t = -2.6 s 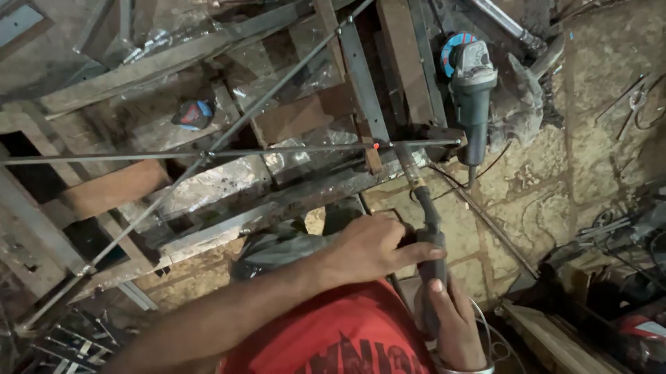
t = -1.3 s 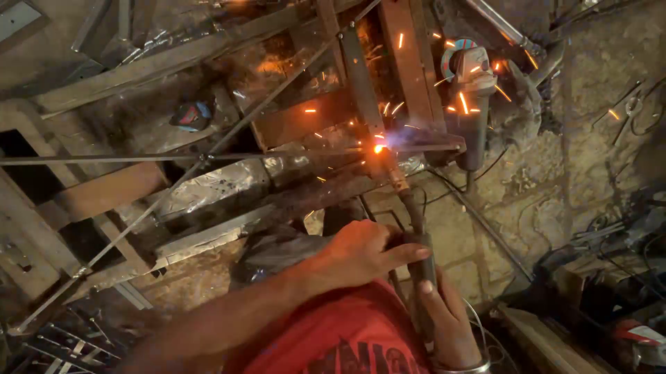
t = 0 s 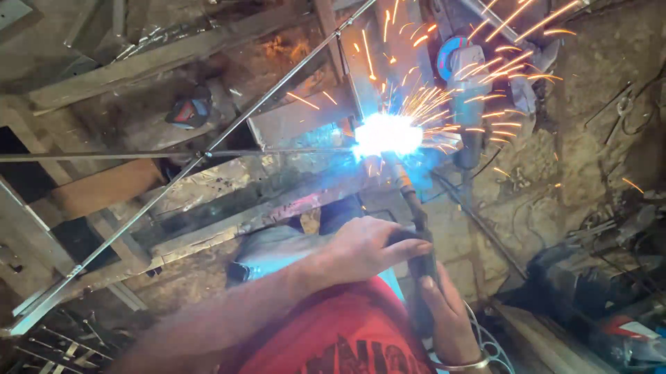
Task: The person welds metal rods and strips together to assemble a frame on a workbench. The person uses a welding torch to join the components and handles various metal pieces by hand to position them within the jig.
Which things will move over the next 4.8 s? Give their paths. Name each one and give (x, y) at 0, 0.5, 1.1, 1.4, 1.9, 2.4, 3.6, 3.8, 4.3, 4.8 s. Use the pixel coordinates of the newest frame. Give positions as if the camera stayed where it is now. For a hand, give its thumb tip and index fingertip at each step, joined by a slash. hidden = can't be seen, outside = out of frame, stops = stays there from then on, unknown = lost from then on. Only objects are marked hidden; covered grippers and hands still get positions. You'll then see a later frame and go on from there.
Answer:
black welding torch: (421, 231) (421, 227) (434, 210) (444, 184) (427, 164) (414, 164) (409, 162) (409, 160) (409, 156) (412, 154)
left hand: (425, 250)/(421, 241) (425, 247)/(422, 239) (432, 247)/(419, 241) (414, 226)/(387, 221) (384, 180)/(345, 150) (402, 198)/(365, 182) (399, 188)/(362, 180) stops
right hand: (427, 279)/(417, 263) (428, 276)/(416, 262) (441, 258)/(430, 248) (452, 235)/(437, 233) (446, 204)/(434, 210) (439, 206)/(428, 205) (427, 198)/(420, 198) (430, 201)/(421, 191) (430, 198)/(422, 199) (432, 197)/(422, 190)

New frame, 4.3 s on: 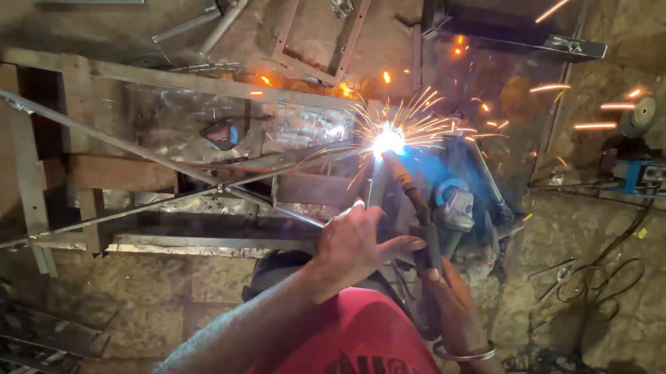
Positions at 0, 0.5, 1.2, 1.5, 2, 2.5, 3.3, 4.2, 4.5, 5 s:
black welding torch: (426, 226) (429, 226) (429, 225) (432, 226) (433, 224) (438, 222) (502, 205) (540, 125) (519, 149) (369, 187)
left hand: (419, 249)/(378, 225) (421, 251)/(376, 226) (425, 249)/(377, 224) (428, 251)/(377, 224) (426, 252)/(377, 231) (427, 251)/(373, 230) (403, 228)/(368, 203) (377, 228)/(348, 220) (393, 219)/(362, 200) (229, 178)/(186, 137)
right hand: (431, 271)/(420, 267) (434, 271)/(422, 259) (432, 271)/(421, 264) (437, 271)/(427, 248) (438, 268)/(423, 264) (442, 265)/(427, 256) (499, 249)/(483, 247) (545, 151)/(521, 162) (511, 189)/(485, 190) (376, 229)/(370, 208)

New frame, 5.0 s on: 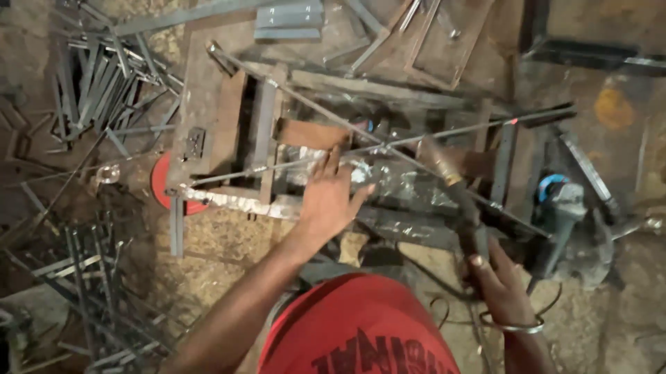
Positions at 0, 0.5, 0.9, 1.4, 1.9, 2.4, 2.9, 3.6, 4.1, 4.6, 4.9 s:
black welding torch: (468, 220) (383, 217) (360, 193) (360, 187) (361, 180) (360, 178) stops
left hand: (369, 190)/(349, 162) (355, 175)/(340, 144) (357, 205)/(332, 158) (357, 205)/(335, 152) (357, 195)/(337, 148) (357, 192)/(333, 150) (357, 191)/(333, 145) (358, 193)/(332, 142) (357, 193)/(332, 146) (353, 196)/(326, 149) (355, 195)/(333, 144)
right hand: (475, 255)/(469, 242) (374, 234)/(369, 236) (345, 221)/(344, 220) (345, 207)/(344, 205) (346, 200)/(349, 192) (342, 197)/(355, 186) (343, 197)/(347, 187) (342, 196)/(343, 192) (342, 196)/(348, 187) (341, 200)/(340, 196) (339, 197)/(339, 190)

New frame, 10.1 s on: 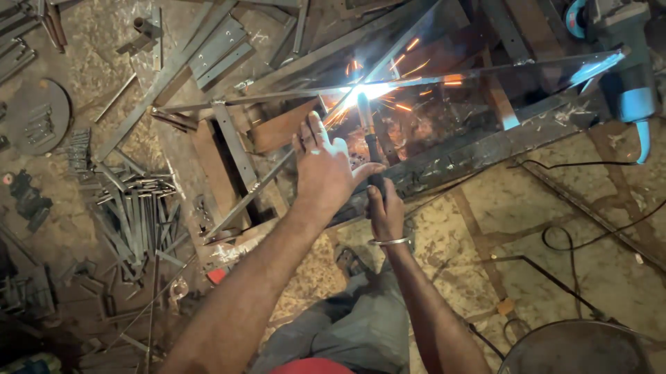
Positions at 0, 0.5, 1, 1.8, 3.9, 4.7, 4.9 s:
left hand: (381, 170)/(330, 140) (379, 175)/(332, 147) (379, 172)/(332, 148) (373, 166)/(331, 152) (361, 147)/(336, 146) (379, 168)/(330, 150) (377, 168)/(330, 148)

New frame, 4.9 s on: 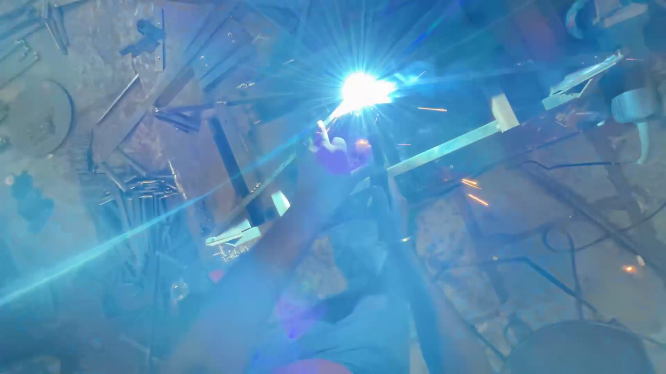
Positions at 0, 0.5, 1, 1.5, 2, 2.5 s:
left hand: (380, 170)/(332, 149) (329, 146)/(334, 135) (375, 167)/(331, 150) (366, 160)/(334, 149) (364, 168)/(333, 155) (376, 173)/(326, 152)
right hand: (377, 184)/(378, 170) (374, 185)/(372, 176) (374, 185)/(372, 183) (376, 187)/(381, 178) (374, 187)/(378, 180) (374, 185)/(372, 181)

